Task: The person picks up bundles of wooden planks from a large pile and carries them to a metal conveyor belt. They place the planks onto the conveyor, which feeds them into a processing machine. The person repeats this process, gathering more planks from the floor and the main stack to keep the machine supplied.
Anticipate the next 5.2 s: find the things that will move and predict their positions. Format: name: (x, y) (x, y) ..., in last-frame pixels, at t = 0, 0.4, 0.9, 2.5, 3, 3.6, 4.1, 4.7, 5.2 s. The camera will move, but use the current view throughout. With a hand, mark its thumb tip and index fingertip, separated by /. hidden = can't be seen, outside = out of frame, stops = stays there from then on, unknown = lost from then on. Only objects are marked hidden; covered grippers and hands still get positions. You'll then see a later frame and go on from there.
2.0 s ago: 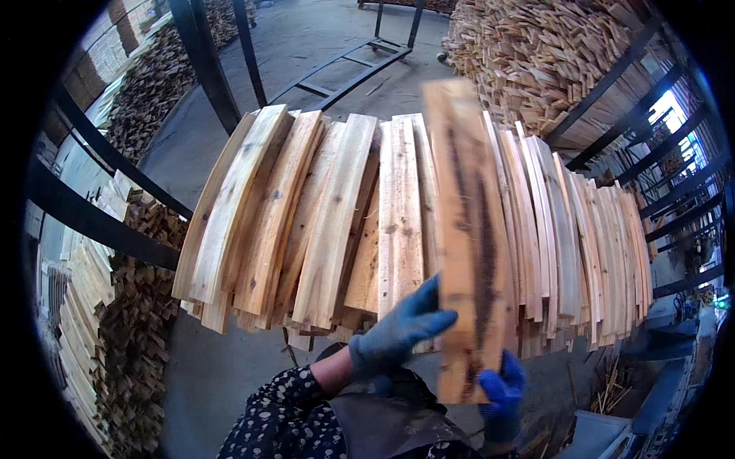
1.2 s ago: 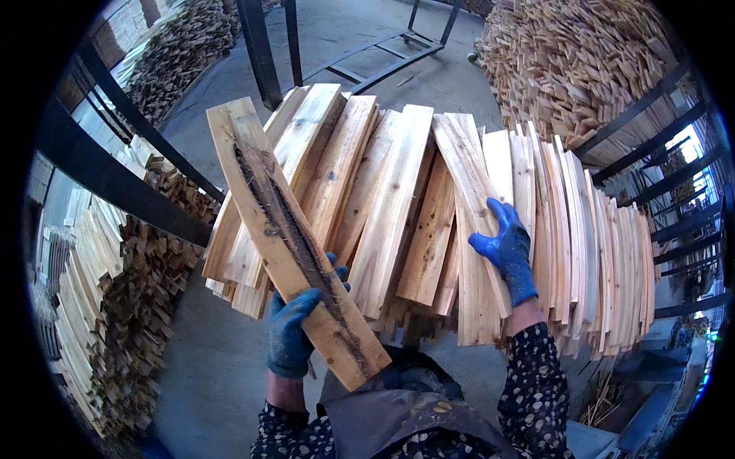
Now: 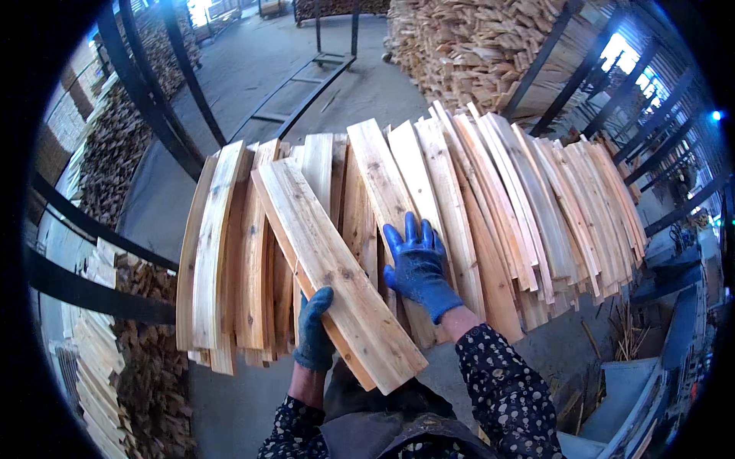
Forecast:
pale knotty plank: (335, 273) (321, 270) (339, 243) (330, 245) (322, 242) (286, 232) (300, 231) (321, 236) (336, 230)
bundle of wide pale planks: (393, 224) (337, 255) (334, 283) (323, 282) (311, 294) (285, 284) (301, 273) (315, 275) (319, 275)
whitish plank: (420, 195) (420, 195) (420, 210) (394, 231) (367, 224) (340, 215) (340, 215) (340, 215) hidden
pinkish knotty plank: hidden hidden hidden hidden (401, 217) (394, 222) (432, 231) (415, 237) (415, 237)
wide reddish-tan plank: (488, 247) (488, 247) (488, 247) (474, 227) stops
left hand: (331, 295)/(330, 272) (299, 276)/(338, 271) (301, 277)/(336, 272) (296, 276)/(326, 269) (277, 282)/(306, 268) (252, 269)/(289, 253) (268, 269)/(300, 258) (282, 264)/(304, 256) (292, 279)/(309, 270)
right hand: (396, 263)/(396, 224) (359, 324)/(357, 276) (409, 274)/(425, 248) (473, 273)/(495, 236) (372, 307)/(393, 278) (391, 306)/(411, 284) (465, 300)/(464, 287) (445, 304)/(454, 287) (526, 336)/(539, 329)

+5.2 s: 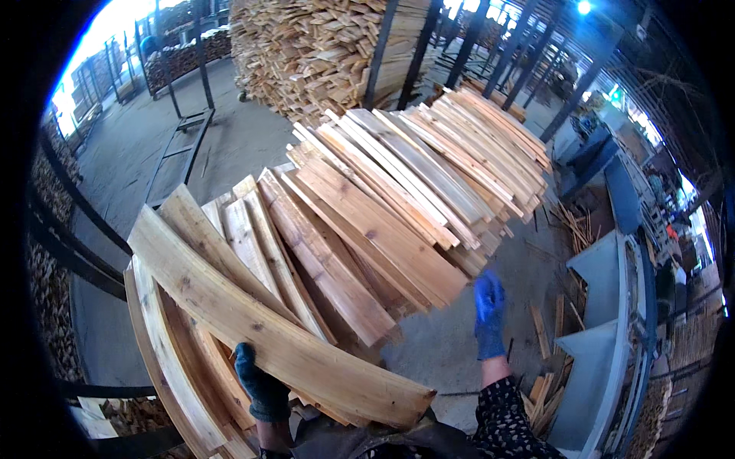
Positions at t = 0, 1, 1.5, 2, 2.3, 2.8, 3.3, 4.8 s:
pale knotty plank: (253, 287) (324, 281) (330, 252) (308, 268) (312, 261) (334, 228) (419, 198) (442, 169)
bundle of wide pale planks: (262, 333) (343, 328) (339, 295) (317, 306) (324, 301) (343, 277) (429, 250) (452, 208)
bunch of pale narrow planks: (419, 166) (419, 166) (435, 179) (432, 170) (428, 174) (433, 170) (450, 168) hidden
left hand: (242, 349)/(252, 333) (327, 341)/(325, 319) (326, 309)/(329, 293) (297, 316)/(303, 300) (295, 311)/(303, 294) (333, 284)/(326, 271) (432, 251)/(416, 241) (459, 202)/(444, 198)
right hand: (469, 284)/(477, 271) (440, 301)/(437, 279) (498, 217)/(488, 215) (479, 231)/(486, 207) (461, 248)/(470, 216) (467, 222)/(473, 200) (525, 183)/(534, 173) (502, 229)/(504, 223)

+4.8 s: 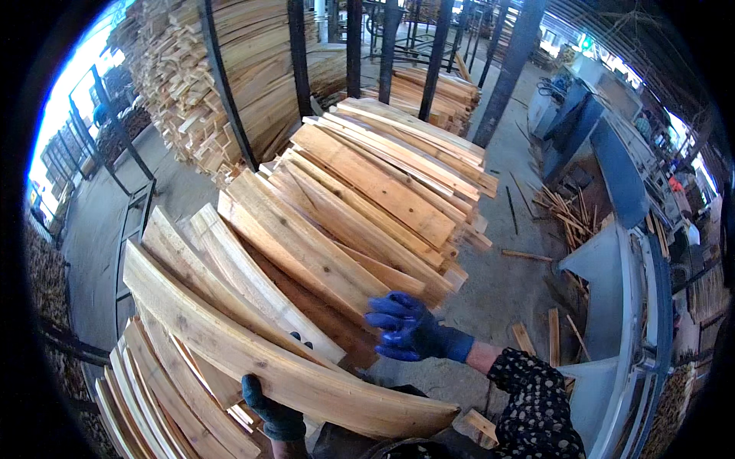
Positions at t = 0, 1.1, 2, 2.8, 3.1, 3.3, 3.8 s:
pale knotty plank: (239, 312) (566, 217) (530, 139) hidden hidden hidden hidden
bundle of wide pale planks: (266, 361) (543, 218) (525, 146) (457, 93) (435, 85) (435, 85) hidden
left hand: (244, 377)/(262, 342) (561, 260)/(550, 253) (534, 154)/(520, 151) (475, 126)/(472, 127) (458, 118)/(450, 123) (454, 125)/(446, 130) (483, 139)/(478, 144)
right hand: (382, 348)/(386, 337) (561, 290)/(556, 272) (545, 175)/(539, 168) (476, 100)/(470, 90) (442, 113)/(436, 105) (453, 123)/(447, 118) (449, 123)/(447, 131)

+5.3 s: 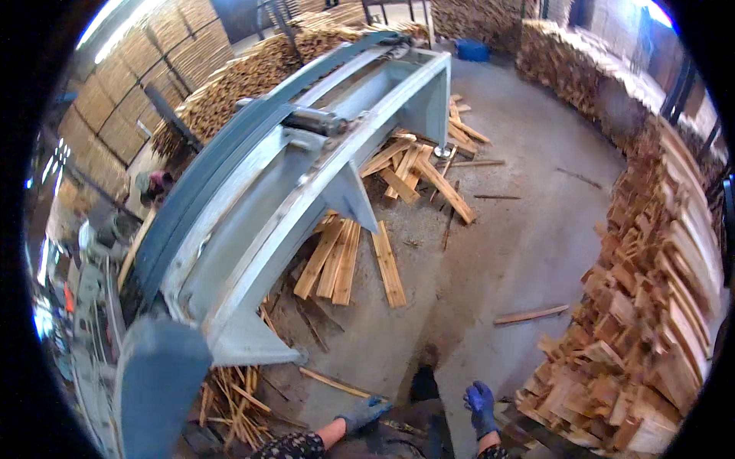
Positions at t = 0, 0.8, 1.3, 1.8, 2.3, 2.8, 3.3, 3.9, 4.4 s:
orange-tan knotty plank: (388, 264) (391, 251) (376, 254) (351, 260) (366, 262) (386, 288) (451, 341) (624, 394) hidden
bundle of orange-tan planks: (333, 259) (333, 259) (333, 259) (332, 263) (348, 271) (371, 286) (421, 326) (577, 306) hidden
left hand: (392, 403)/(390, 403) (335, 324)/(331, 322) (307, 282)/(293, 277) (309, 276)/(301, 277) (330, 286)/(333, 292) (352, 311)/(345, 305) (376, 355)/(369, 346) (413, 415)/(453, 365) unknown
right hand: (471, 385)/(475, 379) (395, 301)/(407, 285) (372, 297)/(382, 280) (349, 285)/(354, 286) (368, 292)/(367, 296) (367, 322)/(361, 328) (395, 389)/(390, 380) (419, 449)/(472, 446) unknown

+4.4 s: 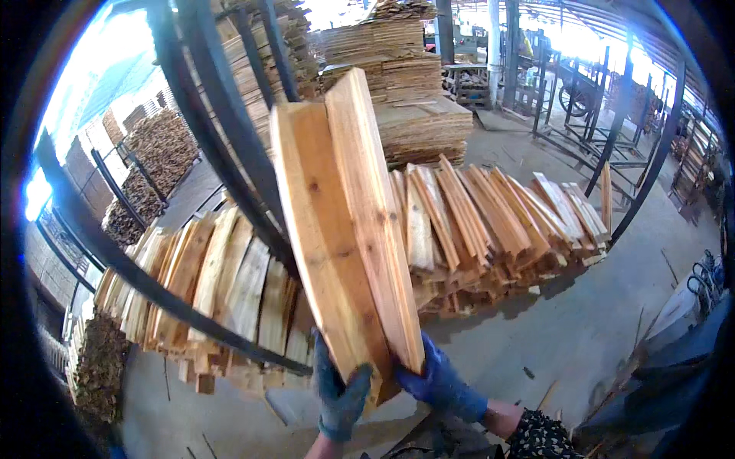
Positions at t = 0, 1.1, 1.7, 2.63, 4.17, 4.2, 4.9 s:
left hand: (363, 369)/(319, 334) outside outside outside (162, 409)/(160, 414) (160, 406)/(158, 411) (126, 322)/(122, 303)
right hand: (398, 371)/(410, 329) (350, 443)/(344, 441) (249, 452)/(251, 448) (180, 442)/(184, 440) (144, 300)/(145, 283) stops

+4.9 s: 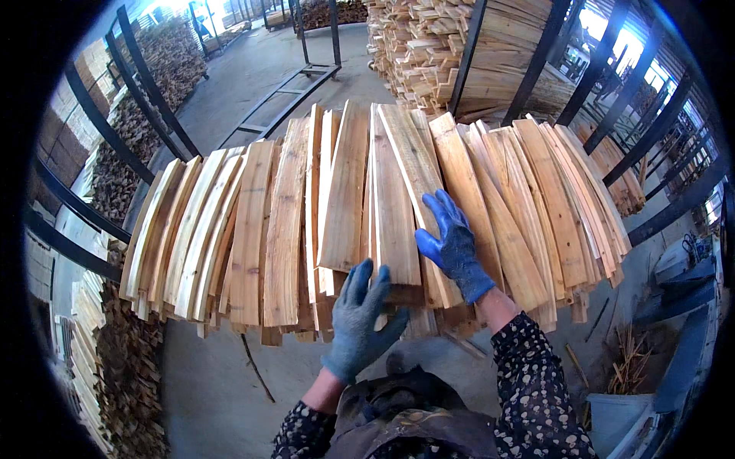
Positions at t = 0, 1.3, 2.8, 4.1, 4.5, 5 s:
small bunch of brownish planks: (346, 189) (349, 185) (298, 185) hidden hidden hidden
left hand: (397, 316)/(384, 272) (351, 264)/(338, 229) (318, 289)/(321, 242) (449, 422)/(461, 411) outside outside
right hand: (422, 233)/(430, 197) (393, 231)/(431, 189) (300, 322)/(335, 269) outside outside outside

